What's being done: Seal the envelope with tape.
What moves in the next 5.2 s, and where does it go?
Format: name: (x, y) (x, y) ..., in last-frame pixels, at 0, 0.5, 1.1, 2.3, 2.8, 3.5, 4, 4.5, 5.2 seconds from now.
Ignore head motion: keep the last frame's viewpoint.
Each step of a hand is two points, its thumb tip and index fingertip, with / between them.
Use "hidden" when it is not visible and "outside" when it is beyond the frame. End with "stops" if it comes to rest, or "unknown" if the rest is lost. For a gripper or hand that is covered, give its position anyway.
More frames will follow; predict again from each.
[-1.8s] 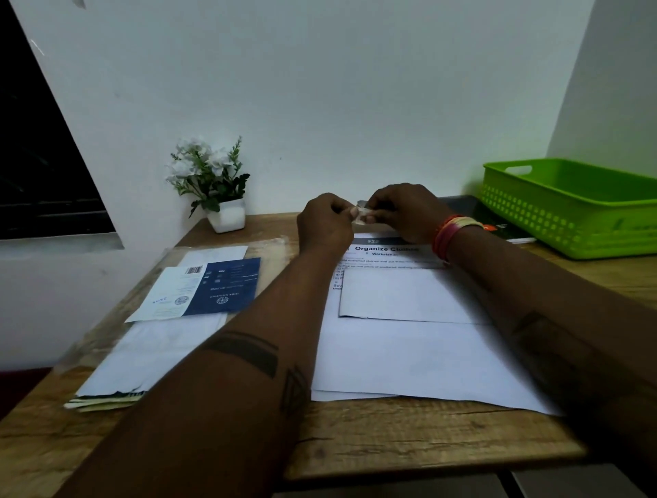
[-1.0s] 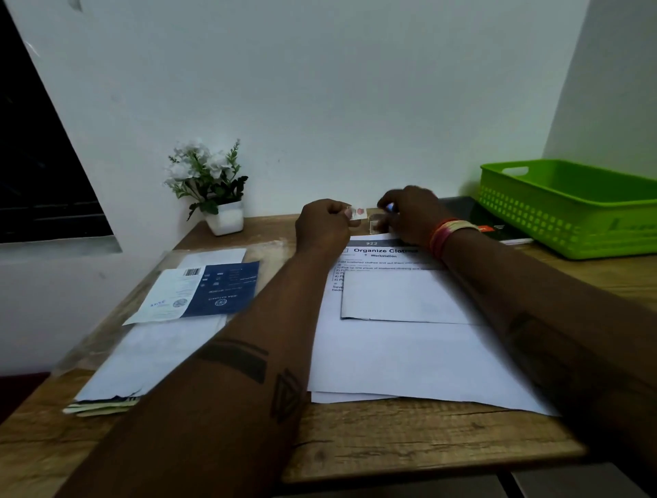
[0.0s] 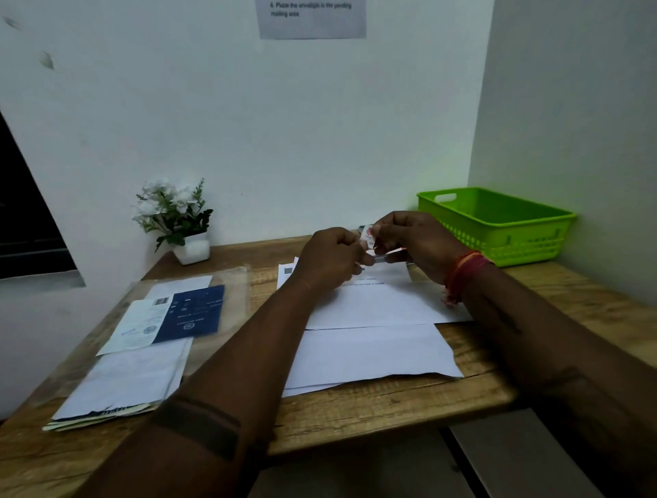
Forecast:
small stamp sticker: (368, 237) (372, 245) (366, 239) (424, 263) (443, 283) (438, 289) (449, 290) stops
white sealed envelope: (385, 305) (385, 305) (385, 305) (419, 303) (418, 303) (422, 302) (424, 303) (423, 303) (416, 304)
left hand: (364, 242)/(363, 251) (371, 252)/(370, 261) (369, 241)/(365, 251) (422, 285)/(413, 286) (427, 294)/(427, 284) (426, 295)/(426, 285) (426, 294)/(426, 285) (425, 294)/(426, 284) (418, 291)/(438, 282)
right hand: (373, 230)/(374, 235) (375, 234)/(377, 241) (372, 233)/(365, 238) (425, 259)/(428, 260) (439, 289)/(448, 288) (439, 287)/(450, 293) (437, 279)/(467, 289) stops

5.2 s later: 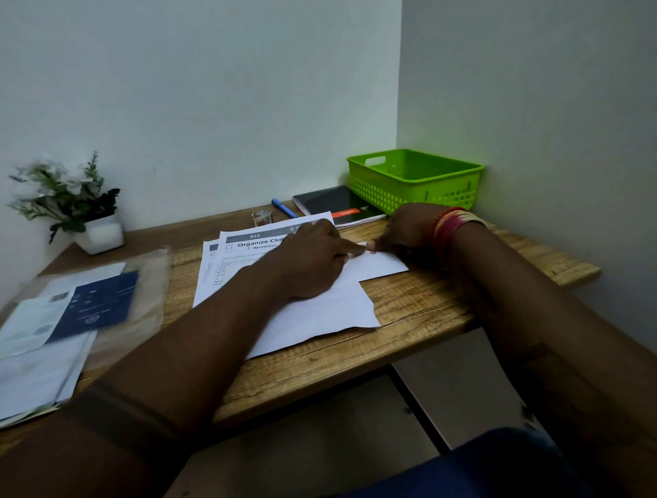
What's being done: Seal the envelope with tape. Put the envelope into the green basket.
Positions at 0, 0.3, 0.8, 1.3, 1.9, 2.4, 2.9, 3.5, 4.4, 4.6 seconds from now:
small stamp sticker: (372, 249) (371, 250) (373, 250) (372, 250) (373, 250) (373, 249) (372, 248) (401, 215) hidden hidden
white sealed envelope: (352, 267) (354, 265) (354, 266) (354, 265) (353, 267) (354, 267) (347, 261) (357, 238) (449, 172) (443, 174)
printed paper document: (310, 305) (310, 305) (310, 305) (310, 305) (310, 305) (310, 305) (310, 305) (310, 305) (276, 267) (311, 283)
left hand: (344, 252)/(364, 242) (341, 256)/(367, 244) (342, 255)/(366, 246) (340, 256)/(365, 242) (335, 257)/(370, 246) (337, 258)/(367, 241) (339, 246)/(334, 238) (352, 203)/(356, 191) (344, 220)/(351, 221) (310, 234)/(296, 242)
right hand: (364, 243)/(393, 250) (364, 247)/(390, 252) (368, 238)/(391, 250) (365, 240)/(387, 239) (368, 244)/(391, 250) (373, 251)/(382, 252) (375, 247)/(377, 241) (402, 233)/(405, 238) (447, 165)/(442, 187) (382, 195)/(383, 221)

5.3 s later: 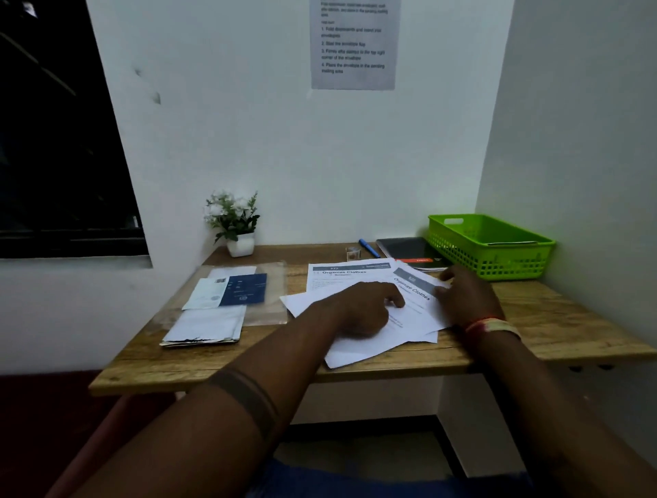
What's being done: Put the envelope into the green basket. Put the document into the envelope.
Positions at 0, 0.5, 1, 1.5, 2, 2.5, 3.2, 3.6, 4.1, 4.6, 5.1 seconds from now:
printed paper document: (390, 318) (406, 312) (397, 314) (397, 314) (401, 316) (402, 315) (393, 314) (370, 311) (373, 310) (378, 305) (368, 302)
left hand: (376, 307)/(402, 303) (399, 300)/(403, 299) (397, 291)/(393, 270) (398, 299)/(399, 287) (398, 300)/(400, 287) (398, 299)/(399, 288) (398, 300)/(399, 288) (385, 296)/(393, 288) (385, 294)/(383, 282) (383, 290)/(377, 279) (370, 257)/(374, 280)
right hand: (438, 289)/(441, 279) (462, 253)/(434, 274) (412, 307)/(407, 306) (400, 289)/(409, 285) (419, 318)/(420, 296) (430, 304)/(417, 297) (402, 276)/(399, 281) (395, 273)/(405, 278) (388, 273)/(401, 279) (397, 268)/(406, 278) (379, 270)/(376, 275)

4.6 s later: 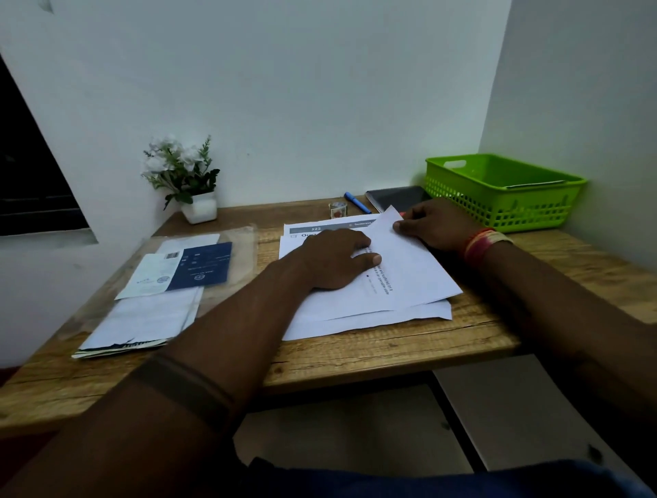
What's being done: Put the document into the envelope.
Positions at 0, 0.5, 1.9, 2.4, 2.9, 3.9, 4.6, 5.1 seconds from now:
printed paper document: (375, 277) (362, 275) (352, 275) (354, 275) (351, 276) (354, 276) (363, 277) (368, 277)
left hand: (379, 254)/(369, 240) (360, 213)/(366, 242) (342, 246)/(332, 249) (344, 245)/(348, 234) (343, 245)/(346, 234) (342, 247)/(346, 235) (352, 244)/(343, 229) (357, 246)/(346, 236)
right hand: (394, 225)/(405, 237) (372, 229)/(368, 236) (359, 253)/(358, 252) (357, 247)/(369, 244) (367, 275)/(367, 250) (362, 239)/(356, 239) (351, 236)/(357, 235) (363, 227)/(366, 229)

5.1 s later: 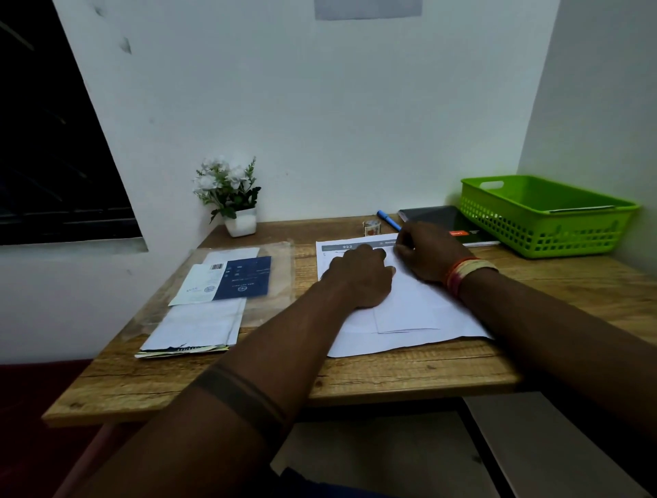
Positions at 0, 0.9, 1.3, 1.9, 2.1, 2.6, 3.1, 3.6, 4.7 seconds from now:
printed paper document: (402, 296) (404, 290) (394, 275) (369, 283) (368, 285) stops
left hand: (392, 265)/(381, 255) (395, 264)/(385, 257) (389, 243)/(386, 234) (349, 245)/(356, 232) (350, 251)/(351, 261) (357, 266)/(358, 254) stops
right hand: (399, 246)/(401, 248) (399, 249)/(406, 229) (405, 217)/(400, 222) (377, 266)/(375, 265) (376, 266)/(373, 265) (377, 264)/(389, 260) (381, 298)/(389, 276) (389, 285)/(376, 276) (374, 284)/(381, 250)

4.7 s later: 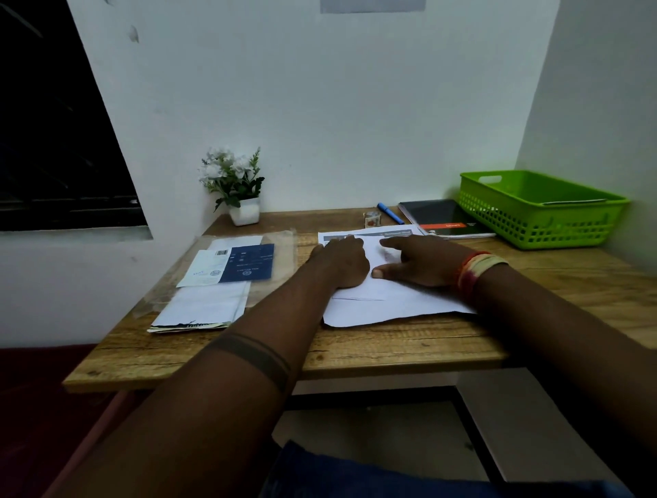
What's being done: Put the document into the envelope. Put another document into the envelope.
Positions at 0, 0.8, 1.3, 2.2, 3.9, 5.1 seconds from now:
printed paper document: (369, 274) (348, 276) (348, 276) (348, 276) (348, 276) (370, 226)
white envelope with yellow-lined flap: (202, 305) (202, 305) (215, 303) (224, 266) (284, 282) (277, 282)
left hand: (357, 257)/(358, 240) (298, 257)/(311, 266) (155, 315)/(190, 299) (194, 285)/(145, 249) (356, 259)/(358, 248) (371, 271)/(368, 241)
right hand: (373, 270)/(380, 238) (318, 296)/(318, 289) (202, 331)/(211, 308) (247, 258)/(248, 265) (368, 235)/(375, 245) (389, 227)/(391, 233)

